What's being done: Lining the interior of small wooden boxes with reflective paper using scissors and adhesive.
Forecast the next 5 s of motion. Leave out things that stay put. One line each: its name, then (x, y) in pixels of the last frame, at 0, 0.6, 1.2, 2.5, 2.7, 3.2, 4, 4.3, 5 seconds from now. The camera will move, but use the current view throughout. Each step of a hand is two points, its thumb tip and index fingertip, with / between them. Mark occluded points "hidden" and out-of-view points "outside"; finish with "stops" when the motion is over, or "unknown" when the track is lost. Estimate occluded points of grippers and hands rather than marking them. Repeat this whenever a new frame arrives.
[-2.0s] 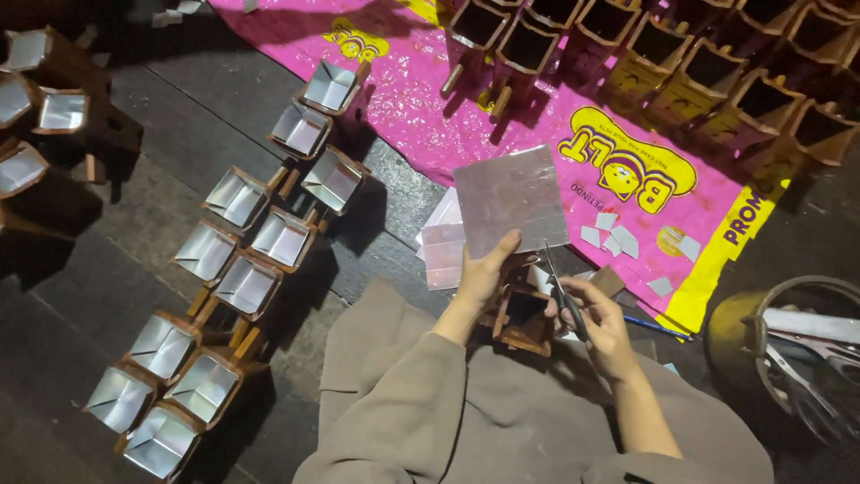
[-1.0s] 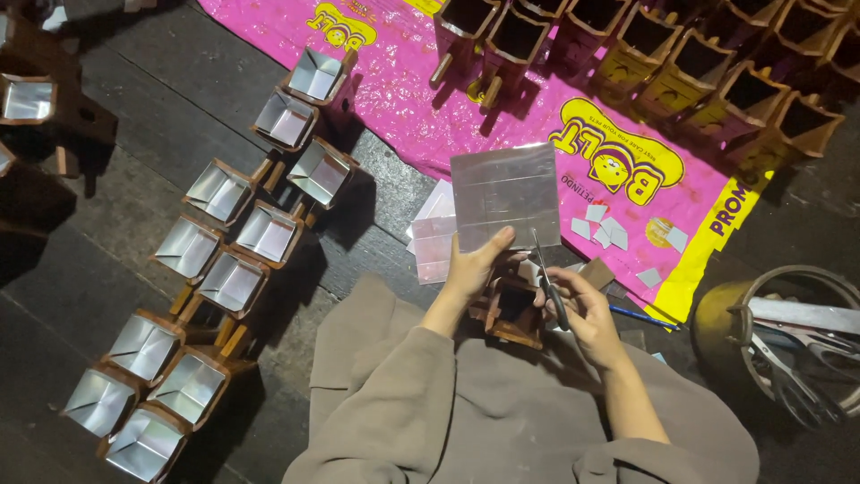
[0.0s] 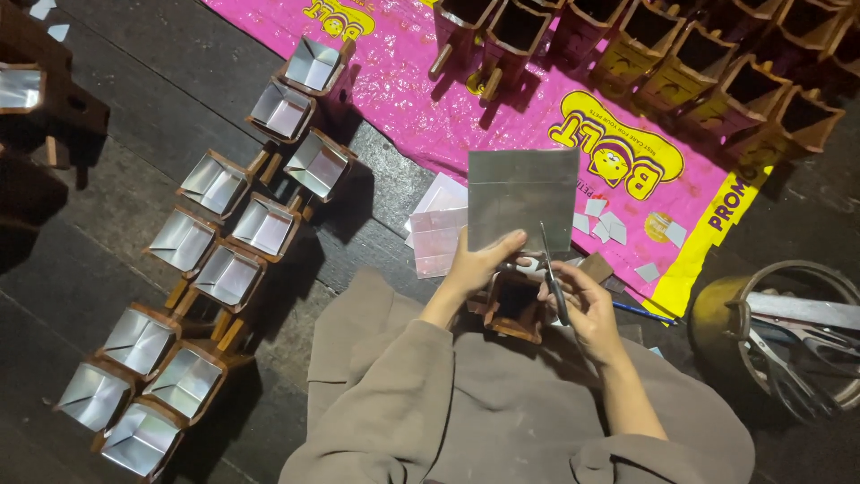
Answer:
scored silver reflective sheet: (521, 200) (522, 200) (502, 182) (530, 193) (530, 192) (528, 195) (539, 204) (533, 204) (579, 201)
black-handled scissors: (554, 278) (553, 277) (563, 280) (545, 286) (545, 287) (543, 286) (548, 286) (544, 283) (572, 270)
left hand: (525, 235)/(521, 228) (531, 231)/(519, 227) (490, 216)/(489, 215) (521, 240)/(517, 233) (521, 240)/(517, 233) (513, 242)/(512, 237) (520, 249)/(522, 246) (511, 246)/(515, 248) (520, 271)/(521, 255)
right hand: (548, 297)/(550, 266) (548, 293)/(546, 264) (563, 296)/(558, 268) (546, 308)/(541, 278) (545, 309)/(541, 277) (544, 308)/(542, 279) (549, 307)/(548, 276) (545, 306)/(545, 275) (576, 284)/(570, 264)

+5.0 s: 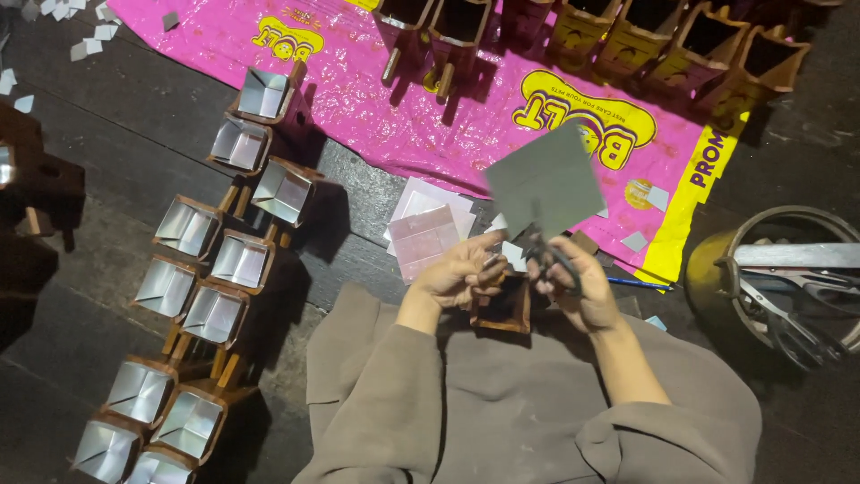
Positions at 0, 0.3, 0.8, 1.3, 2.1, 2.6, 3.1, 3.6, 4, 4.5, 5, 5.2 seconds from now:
scored silver reflective sheet: (544, 181) (563, 174) (486, 173) (468, 186) (464, 185) (467, 187) (478, 192) (471, 187) (472, 174) (499, 171) stops
black-handled scissors: (547, 253) (553, 249) (532, 266) (522, 263) (519, 264) (521, 266) (524, 265) (522, 265) (532, 264) (522, 267) stops
left hand: (494, 261)/(494, 245) (517, 262)/(513, 218) (456, 210)/(457, 209) (461, 219)/(466, 224) (485, 217)/(480, 224) (487, 220)/(481, 224) (492, 222)/(486, 228) (490, 218)/(484, 221) (464, 205)/(456, 206) (479, 220)/(476, 212) stops
right hand: (552, 267)/(545, 246) (555, 257)/(555, 236) (535, 277)/(528, 254) (525, 283)/(521, 252) (527, 282)/(518, 256) (524, 282)/(517, 255) (522, 282)/(518, 253) (526, 281)/(516, 254) (534, 278)/(525, 252) (524, 286)/(518, 255) stops

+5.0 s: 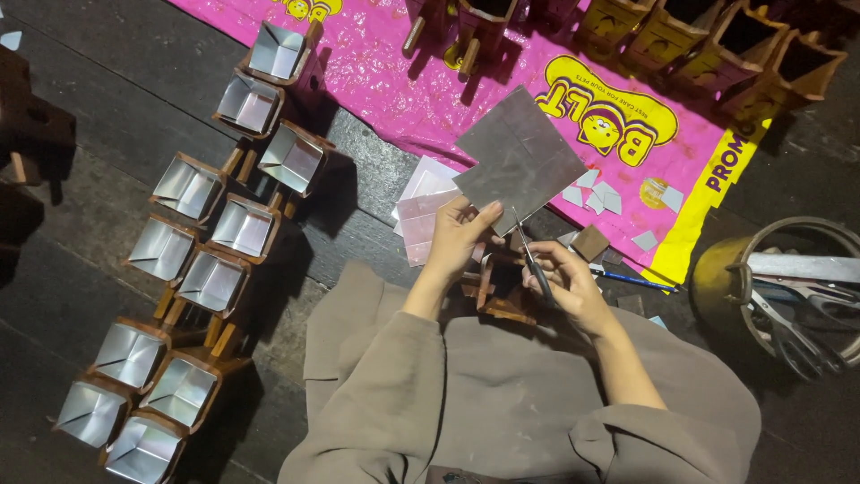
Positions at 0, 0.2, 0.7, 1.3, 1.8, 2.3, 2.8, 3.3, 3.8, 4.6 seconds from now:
scored silver reflective sheet: (519, 160) (519, 160) (516, 155) (533, 167) (545, 187) (540, 184) (542, 196) (590, 167) (549, 173) (504, 159)
black-handled scissors: (531, 258) (531, 258) (530, 256) (531, 256) (537, 256) (538, 266) (540, 273) (576, 245) (537, 247) (548, 248)
left hand: (493, 211)/(490, 204) (494, 211)/(491, 204) (494, 208)/(491, 200) (510, 217)/(506, 214) (516, 232)/(516, 226) (501, 237)/(503, 235) (504, 257)/(511, 239) (513, 255)/(517, 235) (508, 215)/(507, 208) (465, 187)/(463, 192)
right hand: (533, 279)/(527, 249) (532, 279)/(526, 249) (528, 277)/(527, 246) (529, 279)/(530, 244) (535, 276)/(536, 238) (541, 284)/(535, 253) (554, 295)/(535, 256) (586, 246)/(577, 230) (531, 267)/(541, 231) (547, 265)/(547, 231)

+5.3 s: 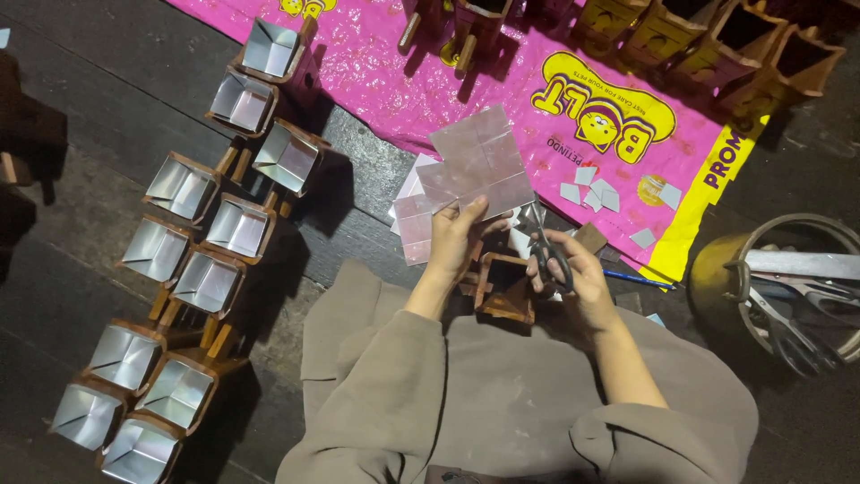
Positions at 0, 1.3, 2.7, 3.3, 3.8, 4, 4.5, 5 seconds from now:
scored silver reflective sheet: (478, 165) (487, 169) (487, 163) (518, 162) stops
black-handled scissors: (543, 246) (529, 255) (540, 253) (538, 246) (527, 257) stops
left hand: (486, 198)/(484, 198) (486, 211)/(485, 200) (475, 191)/(465, 185) (495, 203)/(488, 184) (494, 205)/(491, 191) (494, 203)/(491, 191) (499, 207)/(495, 197) (498, 207)/(495, 198)
right hand: (550, 260)/(538, 233) (531, 277)/(527, 243) (539, 267)/(529, 240) (535, 266)/(533, 236) (527, 275)/(519, 245) (534, 270)/(518, 243) (530, 278)/(514, 248) (523, 277)/(513, 246)

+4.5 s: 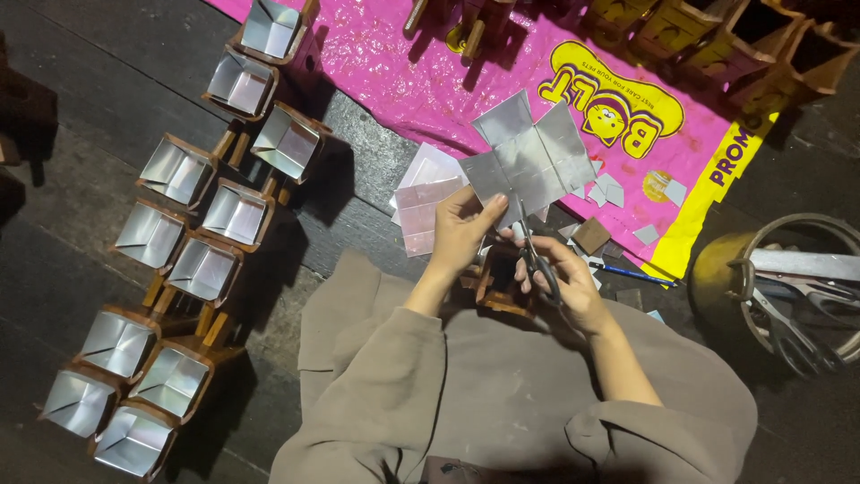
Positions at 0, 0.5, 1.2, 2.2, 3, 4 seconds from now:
scored silver reflective sheet: (528, 157) (528, 159) (526, 155) (497, 149) (559, 196) (511, 155)
black-handled scissors: (531, 253) (529, 252) (532, 252) (549, 260) (575, 246) (560, 240)
left hand: (507, 200)/(503, 189) (506, 200)/(503, 191) (509, 202)/(506, 195) (505, 194)/(504, 197) (542, 233)/(535, 235) (490, 179)/(483, 183)
right hand: (537, 275)/(520, 242) (530, 273)/(519, 240) (530, 270)/(526, 238) (526, 266)/(554, 230) (581, 246)/(587, 220) (553, 258)/(555, 227)

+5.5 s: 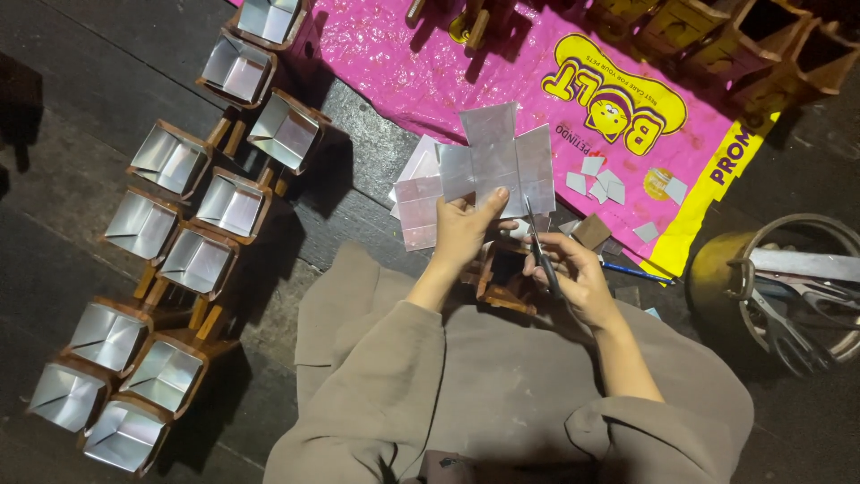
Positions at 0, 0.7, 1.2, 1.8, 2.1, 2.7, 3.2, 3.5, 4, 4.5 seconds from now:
scored silver reflective sheet: (497, 164) (509, 171) (505, 169) (493, 147) (517, 151) (525, 152) (526, 153) (534, 151) (541, 159) (548, 173)
left hand: (502, 188)/(494, 191) (516, 201)/(509, 196) (512, 197)/(507, 193) (485, 184)/(475, 179) (491, 185)/(487, 169) (500, 194)/(495, 177) (503, 193)/(498, 180) (507, 194)/(503, 185) (511, 201)/(507, 202) (520, 213)/(514, 207)

